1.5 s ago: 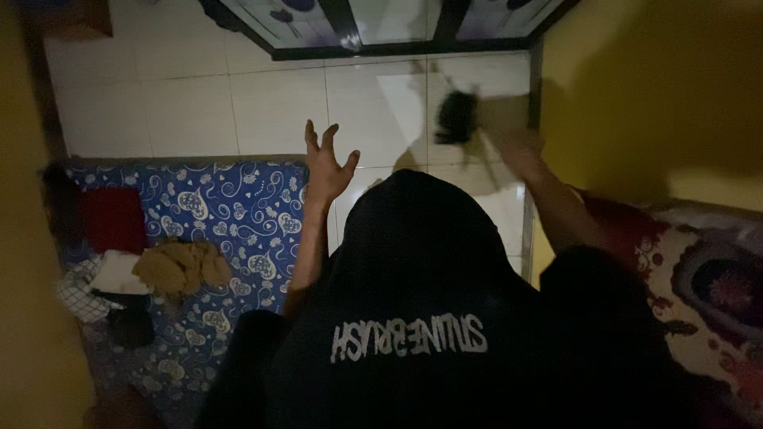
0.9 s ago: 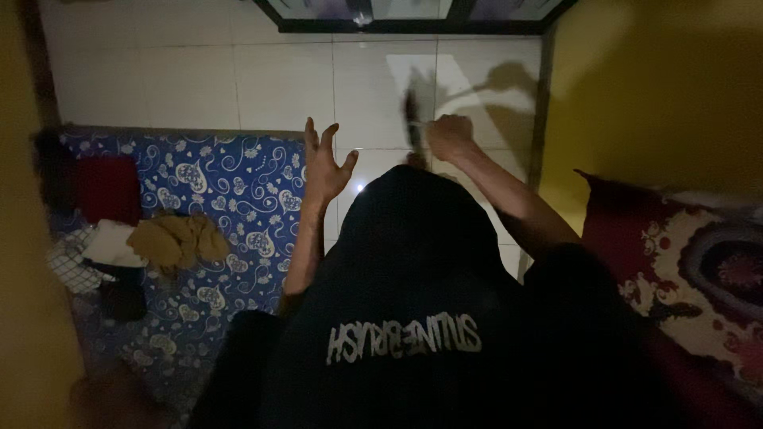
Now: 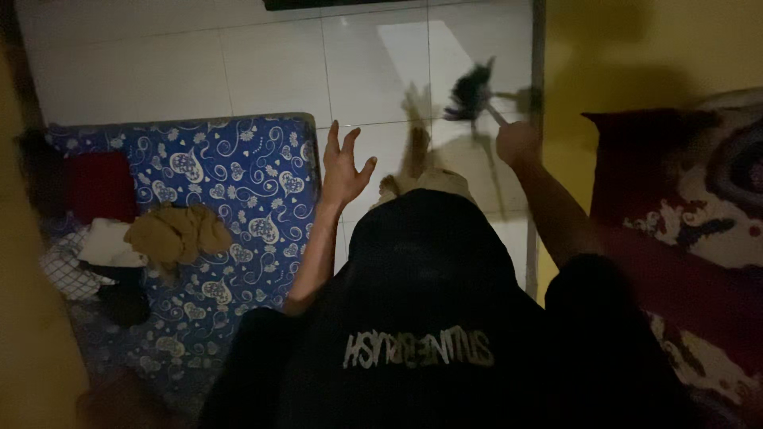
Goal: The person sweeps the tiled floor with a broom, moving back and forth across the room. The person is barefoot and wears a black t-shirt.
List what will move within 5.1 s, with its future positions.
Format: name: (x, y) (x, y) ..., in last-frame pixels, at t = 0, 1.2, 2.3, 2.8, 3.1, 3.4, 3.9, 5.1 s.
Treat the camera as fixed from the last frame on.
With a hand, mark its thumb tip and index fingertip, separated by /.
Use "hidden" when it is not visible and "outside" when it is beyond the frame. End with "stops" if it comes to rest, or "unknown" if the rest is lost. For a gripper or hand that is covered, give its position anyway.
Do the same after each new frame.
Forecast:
broom with dark bristles: (477, 95) (431, 142) (410, 100) (424, 120) (511, 132) (520, 139) (341, 137) (407, 135)
left hand: (374, 159)/(357, 129) (423, 158)/(402, 111) (409, 156)/(391, 115) (394, 167)/(370, 128) (400, 172)/(379, 131) (412, 180)/(394, 138) (394, 169)/(373, 130) (387, 174)/(371, 136)
right hand: (504, 142)/(509, 140) (496, 176)/(499, 173) (463, 167)/(464, 161) (464, 161)/(468, 160) (512, 169)/(516, 169) (503, 182)/(506, 184) (430, 176)/(415, 167) (456, 179)/(454, 170)

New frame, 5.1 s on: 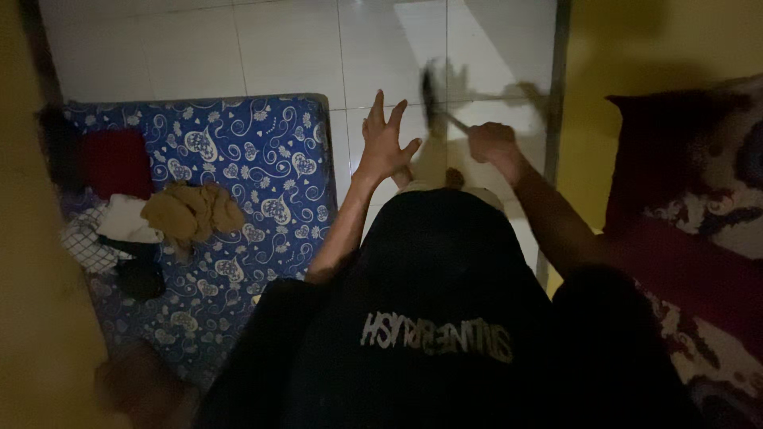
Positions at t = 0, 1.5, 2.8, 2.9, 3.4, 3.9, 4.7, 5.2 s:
broom with dark bristles: (436, 107) (394, 108) (434, 128) (395, 127) (416, 153) (528, 164) (368, 198) (513, 179)
left hand: (418, 144)/(403, 103) (387, 153)/(367, 117) (409, 187)/(389, 156) (396, 192)/(376, 163) (390, 209)/(364, 182) (383, 218)/(365, 184) (360, 240)/(337, 209) (377, 215)/(355, 185)
right hand: (486, 154)/(484, 145) (453, 165)/(451, 157) (472, 194)/(476, 194) (448, 189)/(450, 189) (471, 184)/(470, 178) (526, 210)/(535, 211) (423, 222)/(424, 219) (516, 228)/(519, 223)

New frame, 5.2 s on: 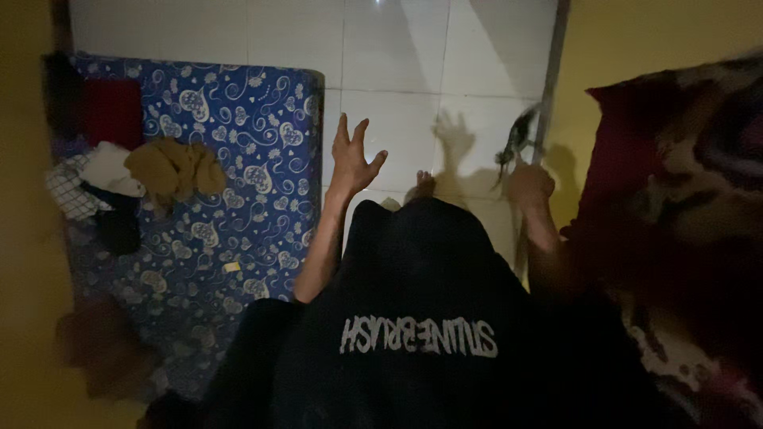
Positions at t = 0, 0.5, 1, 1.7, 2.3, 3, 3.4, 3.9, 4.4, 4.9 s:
broom with dark bristles: (519, 138) (417, 94) (394, 77) (549, 30) (362, 5) (541, 37) outside outside (496, 11) outside
left hand: (385, 153)/(365, 120) (388, 139)/(370, 106) (409, 78)/(395, 34) (452, 5)/outside outside outside outside (399, 16)/outside (403, 19)/outside (392, 28)/outside
right hand: (518, 187)/(521, 184) (460, 151)/(462, 151) (446, 119)/(449, 118) (544, 79)/(550, 78) (439, 48)/(441, 47) (565, 65)/(569, 58) (509, 44)/(508, 35) (457, 30)/(442, 28) (533, 47)/(535, 48) (463, 28)/(468, 30)

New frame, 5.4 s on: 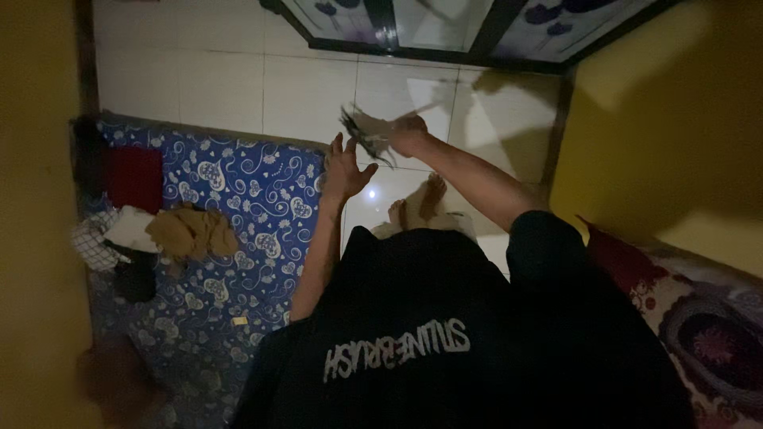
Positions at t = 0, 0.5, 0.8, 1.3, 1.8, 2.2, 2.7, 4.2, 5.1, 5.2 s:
broom with dark bristles: (371, 133) (425, 151) (497, 201) (467, 246) (423, 205) (498, 229) (617, 301) hidden (400, 267) (399, 264)
left hand: (376, 168)/(353, 136) (390, 177)/(373, 143) (406, 191)/(392, 152) (413, 223)/(398, 183) (422, 231)/(408, 191) (444, 241)/(436, 203) (455, 268)/(448, 234) (419, 296)/(408, 267) (394, 301)/(384, 271) (395, 301)/(383, 271)
right hand: (412, 146)/(408, 141) (465, 143)/(468, 146) (495, 163)/(494, 168) (458, 208)/(459, 211) (490, 210)/(493, 213) (562, 228)/(565, 227) (589, 249)/(606, 259) (566, 262)/(568, 264) (463, 261)/(472, 262) (472, 260)/(484, 259)

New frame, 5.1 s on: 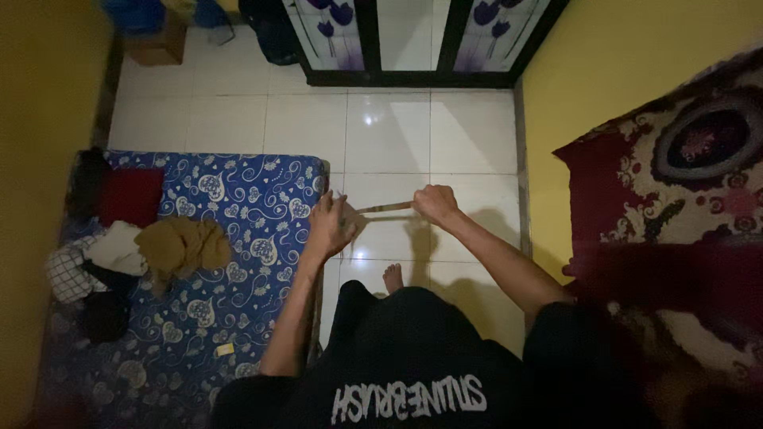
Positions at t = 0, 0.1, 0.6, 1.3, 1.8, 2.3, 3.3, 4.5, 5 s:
broom with dark bristles: (361, 213) (361, 216) (510, 236) (416, 224) (389, 245) (381, 268) (365, 315) (412, 391) (385, 398)
left hand: (353, 227)/(343, 196) (353, 228)/(342, 197) (382, 223)/(369, 193) (369, 244)/(352, 215) (356, 264)/(339, 235) (365, 267)/(351, 236) (353, 326)/(338, 294) outside/(335, 412) outside/(341, 419)
right hand: (416, 204)/(425, 206) (426, 207)/(436, 207) (505, 209)/(504, 204) (434, 214)/(441, 215) (463, 226)/(466, 225) (492, 235)/(495, 241) (438, 291)/(442, 292) (403, 418)/(411, 416) (450, 392)/(451, 391)

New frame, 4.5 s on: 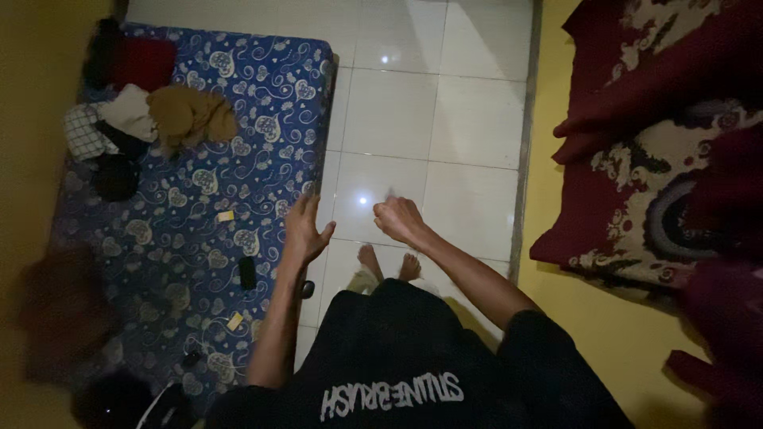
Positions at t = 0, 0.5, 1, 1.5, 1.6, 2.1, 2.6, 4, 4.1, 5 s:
broom with dark bristles: (390, 197) (366, 228) (473, 255) (453, 240) (428, 230) (366, 162) (463, 139) (446, 63) (473, 54) outside
left hand: (332, 224)/(316, 196) (335, 237)/(321, 209) (359, 221)/(348, 192) (360, 211)/(350, 182) (359, 206)/(349, 176) (362, 154)/(353, 123) (384, 110)/(376, 82) (383, 26)/outside (382, 26)/outside outside
right hand: (378, 218)/(385, 219) (428, 230)/(428, 230) (477, 224)/(478, 226) (452, 215)/(451, 213) (434, 206)/(435, 205) (407, 165)/(400, 164) (486, 144)/(489, 149) (479, 83)/(481, 86) (490, 77)/(492, 79) (430, 18)/(432, 20)

